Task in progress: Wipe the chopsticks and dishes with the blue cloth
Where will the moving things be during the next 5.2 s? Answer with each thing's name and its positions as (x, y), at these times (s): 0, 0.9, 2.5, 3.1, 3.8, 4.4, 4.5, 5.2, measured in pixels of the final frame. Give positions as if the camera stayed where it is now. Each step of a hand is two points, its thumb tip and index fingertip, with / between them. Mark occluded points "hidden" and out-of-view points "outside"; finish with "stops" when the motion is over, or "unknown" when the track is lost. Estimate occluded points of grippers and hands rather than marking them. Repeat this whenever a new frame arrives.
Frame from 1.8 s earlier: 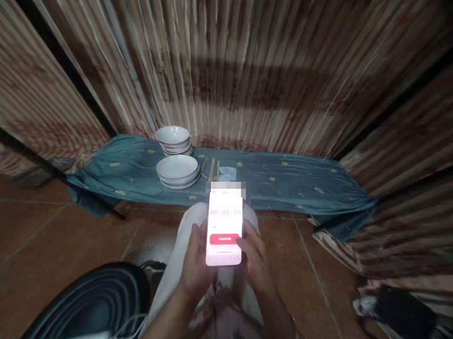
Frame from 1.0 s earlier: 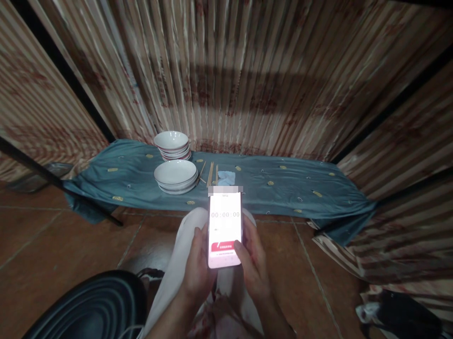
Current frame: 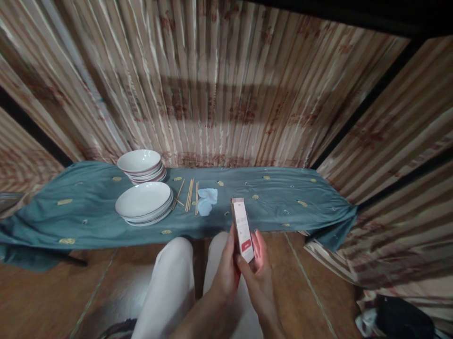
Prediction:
smartphone: (243, 231) (314, 198) stops
small light blue cloth: (207, 201) (207, 201) (207, 201) (207, 201) (206, 196) (205, 199) (206, 198) (216, 191)
left hand: (232, 232)/(241, 221) (230, 227)/(234, 220) (235, 225)/(243, 222) (227, 229)/(231, 226) (201, 202)/(204, 198) (198, 205)/(200, 201) (197, 204)/(201, 200) (199, 204)/(201, 195)
right hand: (239, 254)/(257, 232) (309, 205)/(327, 202) (314, 200)/(331, 199) (248, 196)/(253, 185) (207, 201)/(207, 199) (207, 199)/(208, 201) (209, 199)/(208, 202) (221, 186)/(221, 188)

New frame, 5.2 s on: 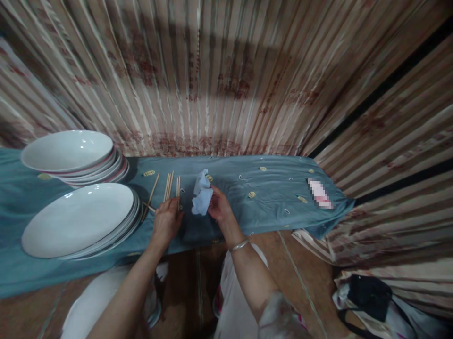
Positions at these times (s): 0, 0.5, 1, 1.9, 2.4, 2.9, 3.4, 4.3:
small light blue cloth: (202, 194) (202, 199) (200, 200) (196, 201) (191, 201) (185, 203) (178, 206) hidden
pair of wooden chopsticks: (178, 191) (184, 195) (186, 190) (191, 195) (184, 186) (177, 179) (166, 175) (185, 186)
left hand: (180, 210)/(182, 198) (180, 208)/(183, 199) (179, 202)/(182, 199) (188, 211)/(191, 211) (180, 206)/(182, 203) (175, 199)/(177, 197) (168, 197)/(171, 195) (184, 206)/(186, 205)
right hand: (210, 186)/(209, 189) (207, 186)/(202, 191) (203, 188)/(199, 193) (198, 186)/(197, 193) (199, 184)/(187, 193) unknown

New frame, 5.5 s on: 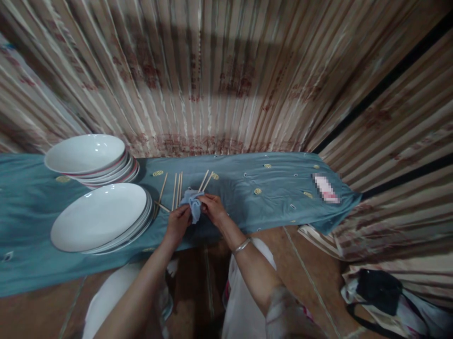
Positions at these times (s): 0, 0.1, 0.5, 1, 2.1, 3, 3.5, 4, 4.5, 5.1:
small light blue cloth: (193, 203) (193, 203) (202, 193) (206, 188) (192, 202) (192, 202) (193, 201) (201, 193) (211, 187) (195, 194)
pair of wooden chopsticks: (200, 191) (200, 192) (204, 198) (204, 201) (197, 193) (199, 191) (200, 193) (203, 198) (205, 200) (199, 193)
right hand: (197, 197)/(199, 201) (198, 195)/(201, 200) (211, 186)/(212, 190) (215, 183)/(216, 186) (196, 195)/(199, 199) (196, 197)/(198, 201) (199, 195)/(201, 200) (210, 187)/(211, 191) (218, 182)/(219, 185) (202, 188)/(204, 192)

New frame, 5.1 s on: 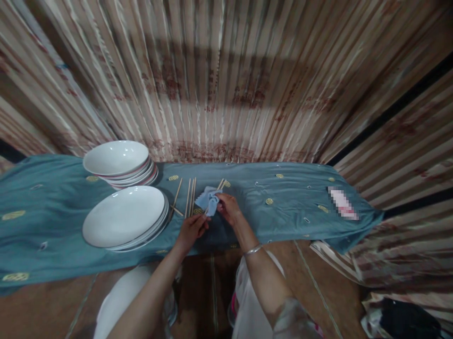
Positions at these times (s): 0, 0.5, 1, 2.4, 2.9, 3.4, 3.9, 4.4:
small light blue cloth: (209, 200) (196, 206) (188, 210) (197, 201) (204, 196) (205, 195) (195, 203) (191, 210)
pair of wooden chopsticks: (213, 199) (202, 193) (196, 195) (196, 210) (199, 212) (199, 214) (198, 206) (198, 201)
left hand: (208, 215)/(209, 221) (201, 210)/(200, 219) (192, 215)/(192, 226) (188, 230)/(191, 234) (191, 230)/(194, 236) (192, 230)/(195, 237) (192, 226)/(195, 233) (191, 222)/(193, 230)
right hand: (216, 195)/(218, 198) (199, 202)/(202, 206) (192, 205)/(193, 208) (203, 195)/(207, 201) (212, 190)/(214, 196) (213, 190)/(215, 194) (203, 197)/(206, 202) (197, 203)/(199, 207)

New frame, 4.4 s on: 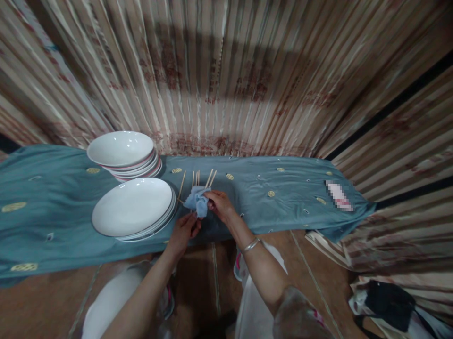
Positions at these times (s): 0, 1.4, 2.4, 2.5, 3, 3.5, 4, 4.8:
small light blue cloth: (198, 201) (201, 203) (210, 194) (212, 192) (224, 184) (212, 191) (203, 199) (198, 206)
pair of wooden chopsticks: (205, 192) (210, 187) (214, 193) (214, 194) (217, 201) (214, 196) (211, 190) (206, 188)
left hand: (199, 213)/(200, 221) (205, 210)/(203, 218) (207, 213)/(208, 220) (207, 214)/(208, 221) (210, 218)/(210, 225) (208, 215)/(209, 222) (205, 212)/(206, 220) (202, 211)/(201, 223)
right hand: (204, 194)/(206, 198) (205, 198)/(205, 202) (217, 188)/(218, 192) (220, 186)/(222, 190) (231, 180)/(233, 184) (220, 185)/(223, 191) (210, 193)/(212, 198) (201, 200)/(202, 204)

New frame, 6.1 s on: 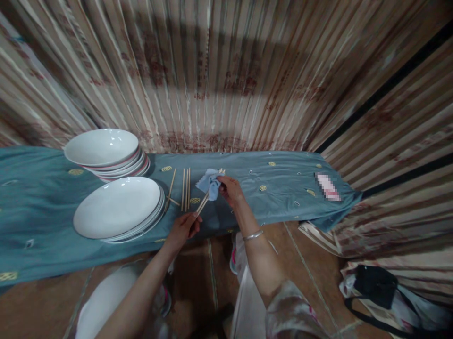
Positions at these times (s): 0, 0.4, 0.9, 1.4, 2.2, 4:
small light blue cloth: (210, 184) (216, 180) (210, 184) (195, 198) (189, 206) hidden
pair of wooden chopsticks: (207, 196) (208, 199) (207, 198) (202, 187) (197, 187) (209, 195)
right hand: (218, 178)/(220, 182) (223, 176)/(225, 179) (218, 179)/(221, 183) (200, 192)/(203, 196) (191, 200)/(193, 204) unknown

